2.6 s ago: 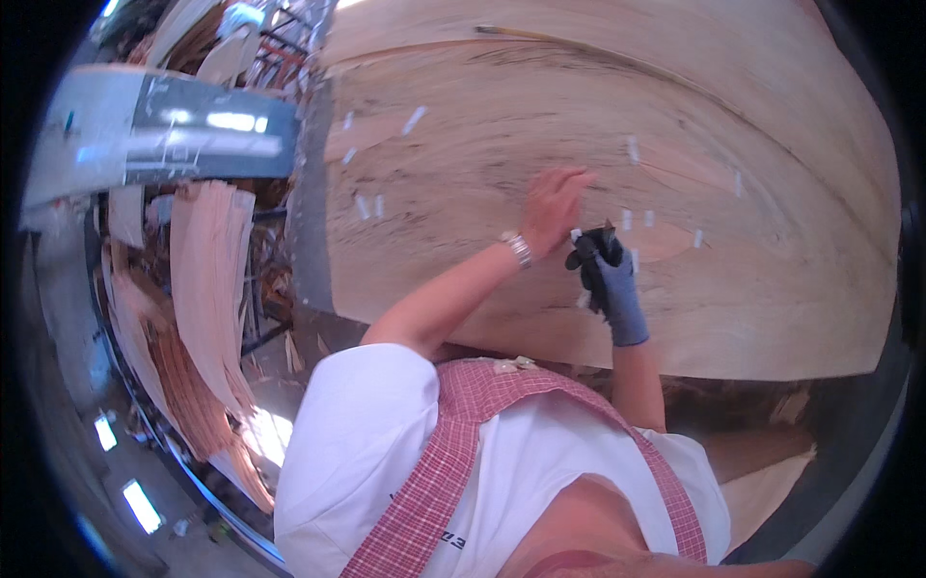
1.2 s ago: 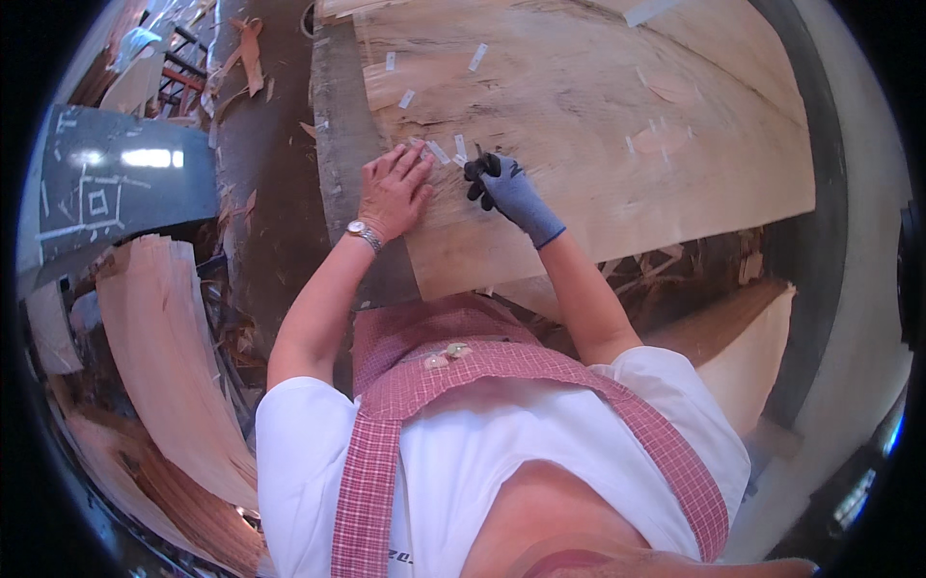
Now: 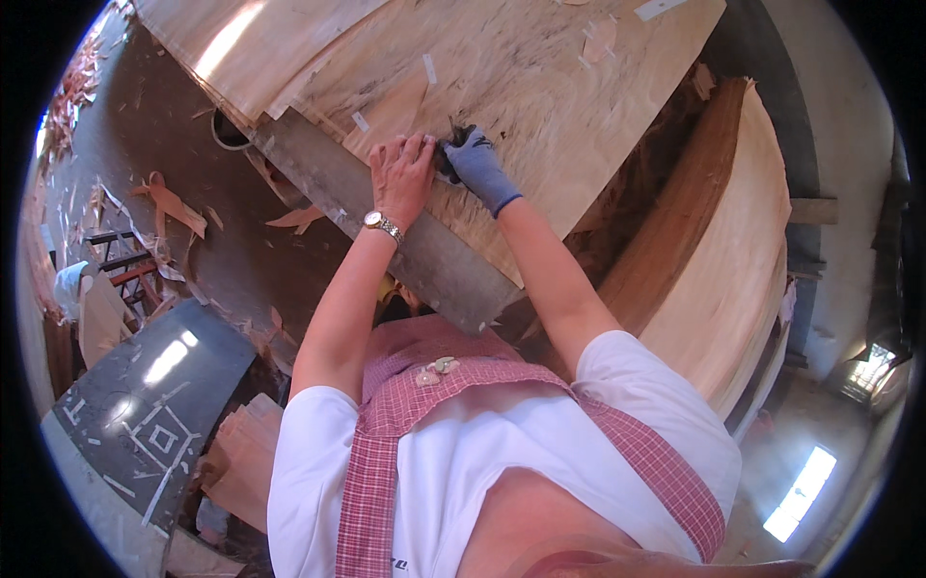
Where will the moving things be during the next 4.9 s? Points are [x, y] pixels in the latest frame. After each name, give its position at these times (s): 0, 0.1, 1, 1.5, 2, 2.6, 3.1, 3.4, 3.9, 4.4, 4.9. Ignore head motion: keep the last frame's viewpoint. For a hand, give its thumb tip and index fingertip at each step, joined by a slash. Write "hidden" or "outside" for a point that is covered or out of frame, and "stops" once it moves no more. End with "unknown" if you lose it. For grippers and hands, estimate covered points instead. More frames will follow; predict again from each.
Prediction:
veneer sheet with taped patches: [543, 79] [543, 79] [543, 79] [545, 58] [623, 94] [629, 124] [669, 126] [693, 203] [705, 313] [696, 332] [718, 366]
long bamboo stick: hidden hidden outside [493, 270] [533, 304] hidden hidden hidden hidden hidden hidden
small knife: [456, 133] [467, 136] outside hidden hidden hidden [586, 301] [637, 398] [657, 467] [664, 458] [688, 470]
left hand: [427, 163]/[433, 138] [423, 163]/[429, 139] [353, 100]/[350, 70] [421, 84]/[431, 43] [624, 232]/[639, 213] [630, 268]/[640, 235] [663, 217]/[677, 172] [709, 316]/[727, 280] [715, 405]/[733, 379] [711, 387]/[719, 362] [745, 421]/[756, 400]
right hand: [444, 142]/[457, 139] [451, 151]/[477, 137] outside [467, 304]/[487, 299] [460, 307]/[480, 294] [507, 268]/[532, 262] [590, 303]/[573, 295] [639, 385]/[624, 392] [662, 461]/[652, 457] [664, 456]/[655, 457] [690, 466]/[676, 481]

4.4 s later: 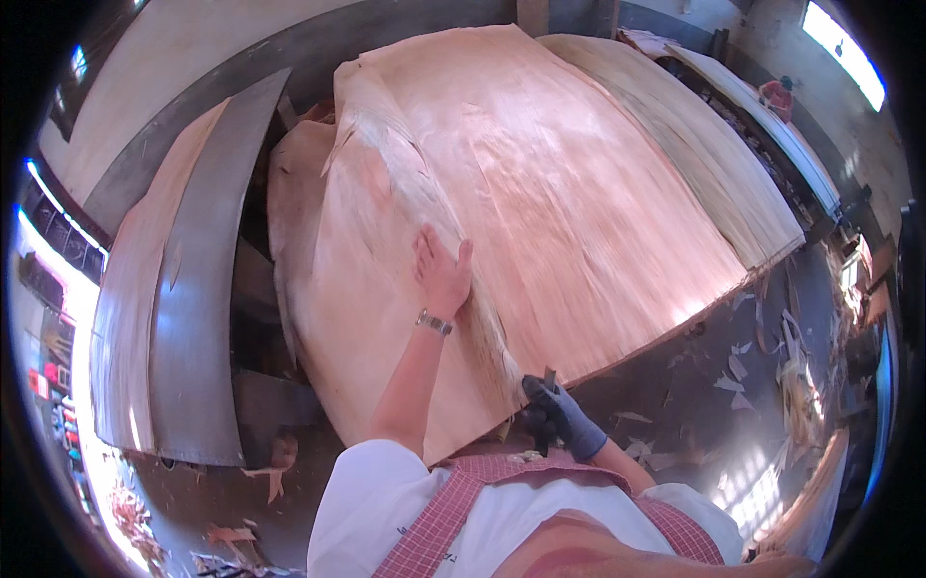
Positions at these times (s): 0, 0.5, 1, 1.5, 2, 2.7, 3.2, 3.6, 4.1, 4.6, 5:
veneer sheet with taped patches: [398, 253] [503, 208] [575, 179] [551, 176] [566, 181] [562, 193] [559, 242] [561, 246] [587, 263] [585, 255] [601, 230]
small knife: [550, 379] [665, 310] [730, 255] hidden hidden hidden hidden hidden hidden hidden hidden
left hand: [467, 246]/[425, 227] [604, 155]/[559, 131] [539, 327]/[527, 338] [482, 345]/[485, 344] [497, 366]/[500, 360] [504, 373]/[502, 373] [498, 393]/[498, 398] [495, 397]/[495, 403] [476, 400]/[480, 404] [463, 411]/[469, 414] [572, 348]/[550, 331]
right hand: [531, 380]/[529, 395] [656, 305]/[672, 344] [721, 251]/[735, 279] [708, 261]/[704, 256] [705, 281]/[707, 271] [697, 286]/[701, 274] [698, 290]/[699, 279] [698, 296]/[700, 286] [696, 300]/[700, 291] [692, 301]/[698, 291] [707, 320]/[713, 331]

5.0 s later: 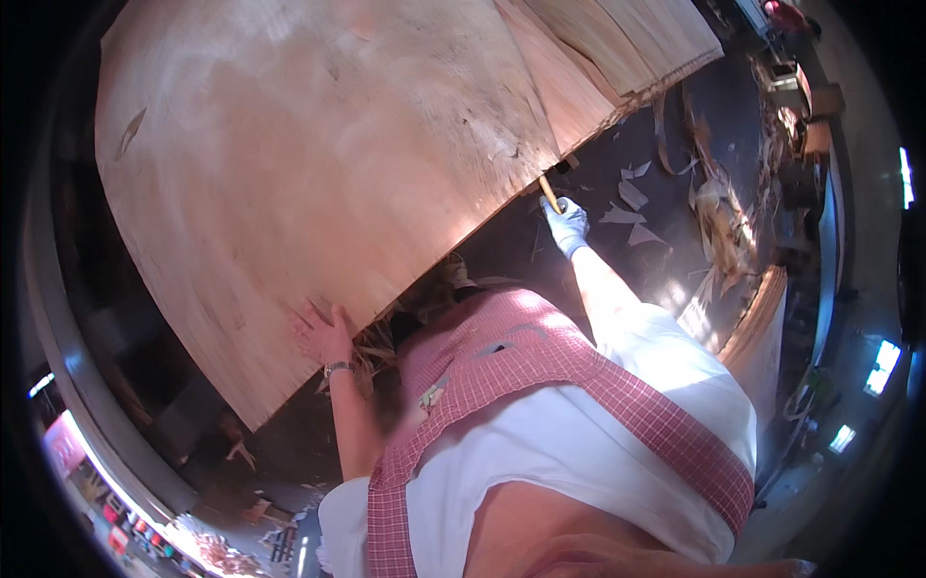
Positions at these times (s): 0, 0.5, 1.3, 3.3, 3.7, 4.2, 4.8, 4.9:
veneer sheet with taped patches: [318, 137] [182, 115] stops
long bamboo stick: [547, 191] [595, 86] outside [211, 122] [104, 378] [136, 473] [140, 513] [141, 518]
left hand: [334, 310]/[302, 303] [332, 306]/[305, 299] [332, 304]/[296, 294] [418, 483]/[413, 487] [345, 495]/[342, 494] [266, 521]/[265, 515] [195, 543]/[199, 538] [192, 544]/[196, 542]
right hand: [541, 201]/[555, 212] [656, 234]/[664, 245] [394, 66]/[402, 84] [338, 200]/[359, 205] [226, 391]/[236, 390] [183, 480]/[188, 478] [192, 529]/[192, 524] [188, 527]/[185, 521]

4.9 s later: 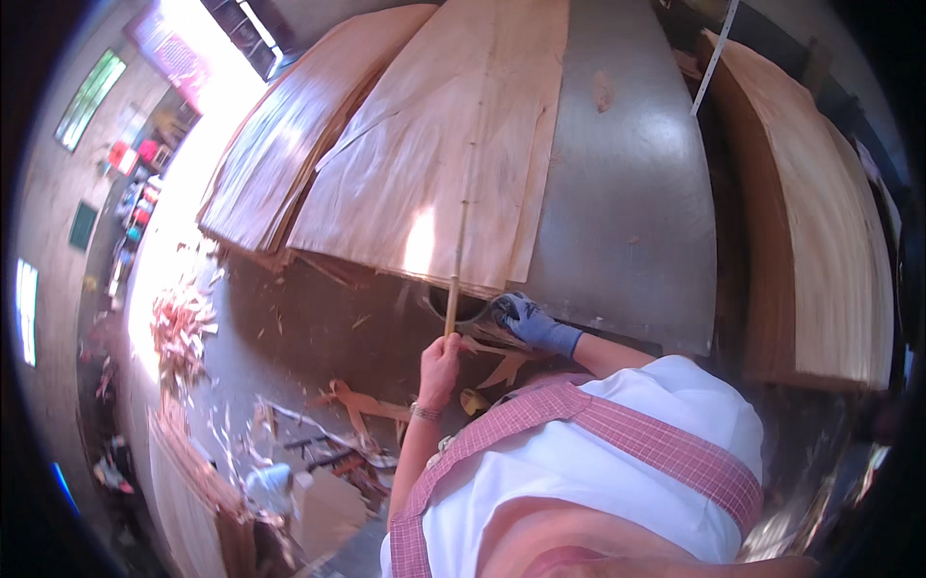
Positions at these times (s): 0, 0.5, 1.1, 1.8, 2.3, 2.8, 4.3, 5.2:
long bamboo stick: [469, 173] [365, 138] [326, 94] [373, 93] [410, 100] [402, 108] [342, 264] hidden
small knife: hidden [388, 198] [377, 150] [493, 244] [389, 180] [360, 164] hidden [402, 179]
veneer sheet with holes and torn edge: [449, 137] [449, 137] [449, 137] [471, 145] [443, 124] [428, 125] [388, 120] [402, 118]
narrow veneer scrap: [340, 149] [340, 149] [315, 155] hidden hidden hidden [281, 199] hidden
left hand: [456, 333]/[467, 344] [330, 269]/[333, 282] [276, 220]/[275, 228] [320, 219]/[320, 231] [359, 238]/[354, 248] [345, 242]/[345, 249] [344, 252]/[341, 259] [293, 225]/[308, 224]
right hand: [496, 317]/[495, 306] [388, 195]/[398, 180] [335, 167]/[339, 166] [497, 257]/[510, 260] [384, 186]/[397, 190] [349, 169]/[361, 174] [339, 206]/[360, 213] [385, 180]/[391, 193]

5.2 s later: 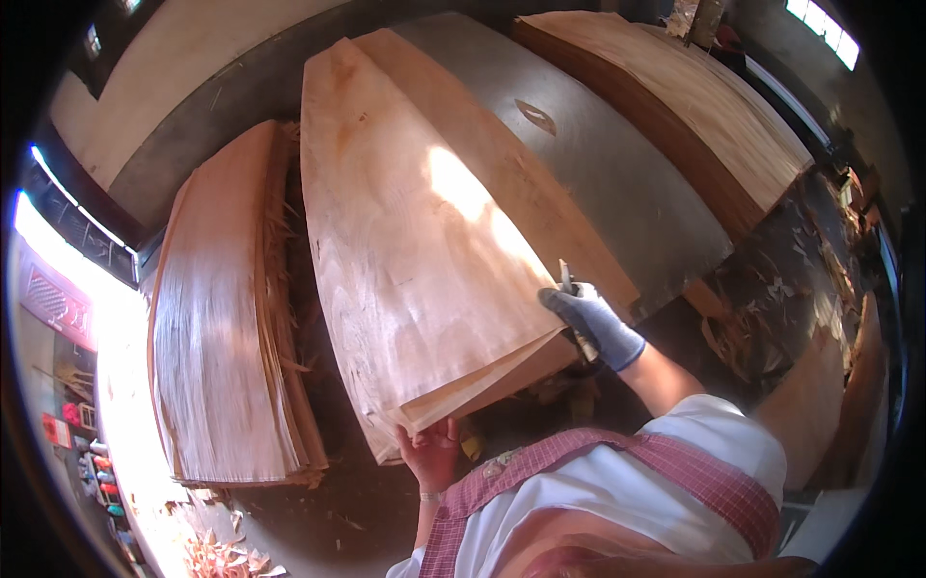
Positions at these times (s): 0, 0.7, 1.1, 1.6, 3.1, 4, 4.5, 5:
long bamboo stick: hidden hidden hidden hidden [709, 271] [682, 207] [689, 205] [750, 88]
small knife: [566, 277] [685, 280] [632, 190] hidden hidden hidden hidden hidden
veneer sheet with holes and torn edge: [412, 231] [501, 214] [493, 171] [503, 205] [527, 197] [522, 196] [533, 193] [500, 272]
left hand: [398, 427]/[416, 412] [461, 479]/[469, 463] [430, 365]/[433, 356] [445, 448]/[449, 437] [402, 382]/[409, 380] [417, 377]/[423, 380] [420, 397]/[421, 403] [686, 77]/[668, 66]
right hand: [548, 290]/[552, 301] [678, 287]/[679, 288] [624, 195]/[629, 191] [667, 307]/[678, 303] [714, 297]/[720, 293] [712, 283]/[717, 287] [717, 283]/[721, 292] [767, 147]/[766, 143]

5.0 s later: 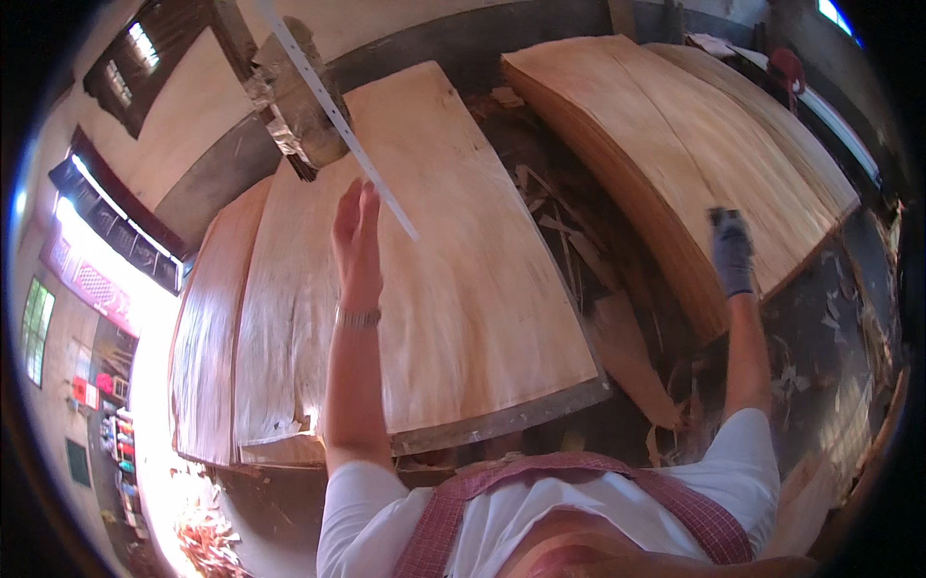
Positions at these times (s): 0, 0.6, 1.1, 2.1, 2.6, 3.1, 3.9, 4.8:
long bamboo stick: [668, 127] [711, 177] stops
long white perforated tape strip: [340, 123] [456, 261] [375, 260] [490, 479] [377, 482] [301, 529] [581, 351] [534, 185]
left hand: [371, 209]/[362, 195] [478, 343]/[478, 322] [414, 313]/[435, 284] [374, 473]/[371, 477] [348, 490]/[346, 489] [310, 551]/[305, 550] [493, 332]/[488, 333] [521, 158]/[511, 157]
right hand: [709, 227]/[708, 219] [299, 51]/[306, 68] [455, 355]/[445, 335] [446, 490]/[444, 485] [414, 477]/[409, 471] [434, 499]/[430, 493] [688, 326]/[683, 324] [555, 157]/[546, 156]

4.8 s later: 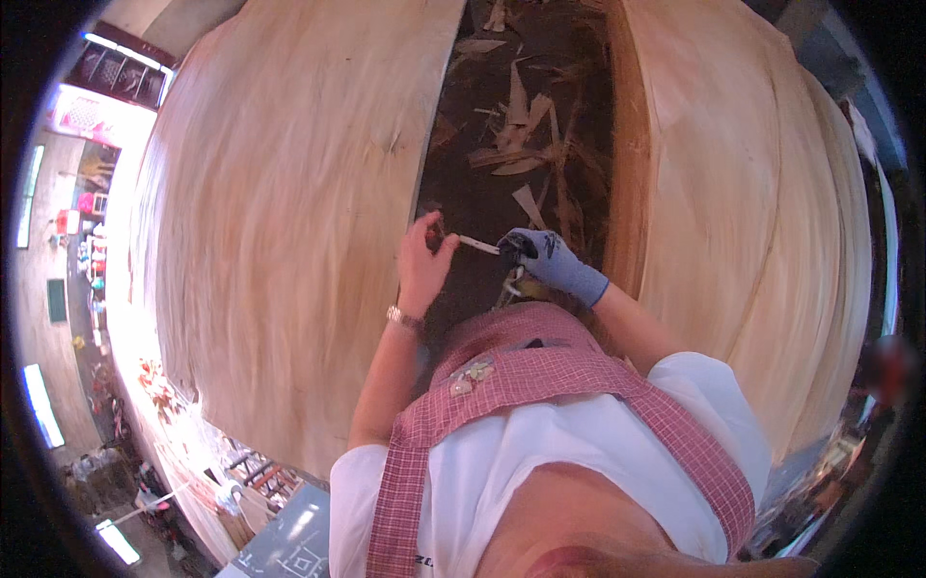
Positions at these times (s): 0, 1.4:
small knife: [509, 249] [434, 126]
long white perforated tape strip: [477, 244] [413, 141]
left hand: [449, 236]/[437, 220] [389, 176]/[366, 165]
right hand: [513, 260]/[504, 245] [433, 136]/[435, 142]

